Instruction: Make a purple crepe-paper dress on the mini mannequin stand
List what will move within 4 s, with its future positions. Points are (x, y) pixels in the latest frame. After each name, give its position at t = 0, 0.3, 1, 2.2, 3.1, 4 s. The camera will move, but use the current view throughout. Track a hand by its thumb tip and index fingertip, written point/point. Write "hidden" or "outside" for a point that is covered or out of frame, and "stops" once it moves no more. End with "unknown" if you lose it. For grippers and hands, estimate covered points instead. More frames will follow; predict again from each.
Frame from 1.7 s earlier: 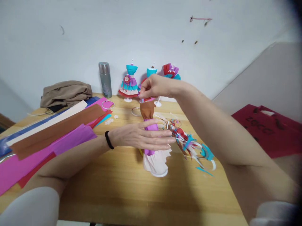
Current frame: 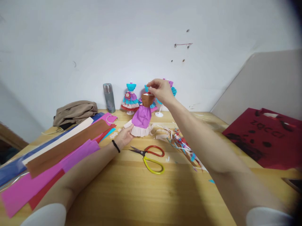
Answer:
mini mannequin in purple crepe-paper dress with brown bodice: (143, 116) (144, 116) (142, 116) (143, 114) (148, 120) (148, 123)

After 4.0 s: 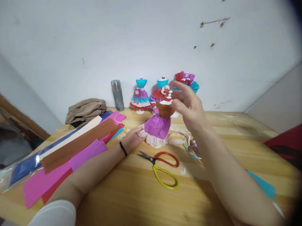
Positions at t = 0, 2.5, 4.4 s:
mini mannequin in purple crepe-paper dress with brown bodice: (159, 125) (169, 123) (140, 102)
left hand: (144, 127)/(147, 125) (157, 138)/(160, 133) (143, 116)/(147, 114)
right hand: (168, 101)/(169, 85) (206, 78)/(190, 88) (148, 117)/(150, 118)

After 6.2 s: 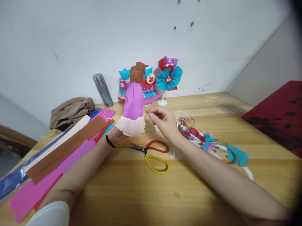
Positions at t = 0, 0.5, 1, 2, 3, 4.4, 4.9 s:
mini mannequin in purple crepe-paper dress with brown bodice: hidden (155, 114) (156, 116) (152, 116) (149, 109) (147, 108) (147, 108)
right hand: (148, 114)/(147, 115) (190, 77)/(184, 92) (189, 79)/(188, 88) (172, 78)/(171, 86) (159, 64)/(160, 79) (157, 64)/(157, 78) (156, 63)/(156, 77)

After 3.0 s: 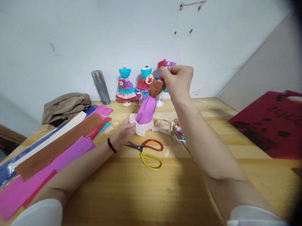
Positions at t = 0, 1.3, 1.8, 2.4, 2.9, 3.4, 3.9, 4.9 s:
mini mannequin in purple crepe-paper dress with brown bodice: (147, 109) (145, 108) (145, 108) (146, 106) (142, 105) stops
left hand: (139, 124)/(141, 112) (137, 120)/(137, 114) (136, 122)/(135, 114) (134, 119)/(137, 116) (132, 118)/(129, 110) (133, 118)/(131, 111) (134, 121)/(131, 113) (134, 122)/(131, 113)
right hand: (159, 66)/(159, 80) (157, 66)/(157, 79) (157, 65)/(155, 78) (156, 61)/(154, 75) (155, 62)/(154, 74) unknown

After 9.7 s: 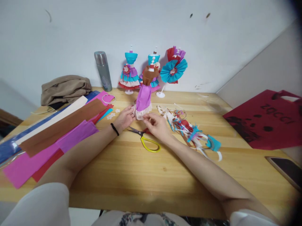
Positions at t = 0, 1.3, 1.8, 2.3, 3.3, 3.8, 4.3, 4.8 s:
mini mannequin in purple crepe-paper dress with brown bodice: (144, 97) (144, 96) (143, 96) (143, 96) (143, 97) (144, 97) (145, 99) (141, 114)
right hand: (144, 121)/(142, 120) (142, 113)/(145, 119) (143, 113)/(145, 118) (142, 115)/(140, 114) (159, 97)/(157, 96) (148, 63)/(144, 67) (148, 62)/(151, 62) (143, 89)/(146, 88)

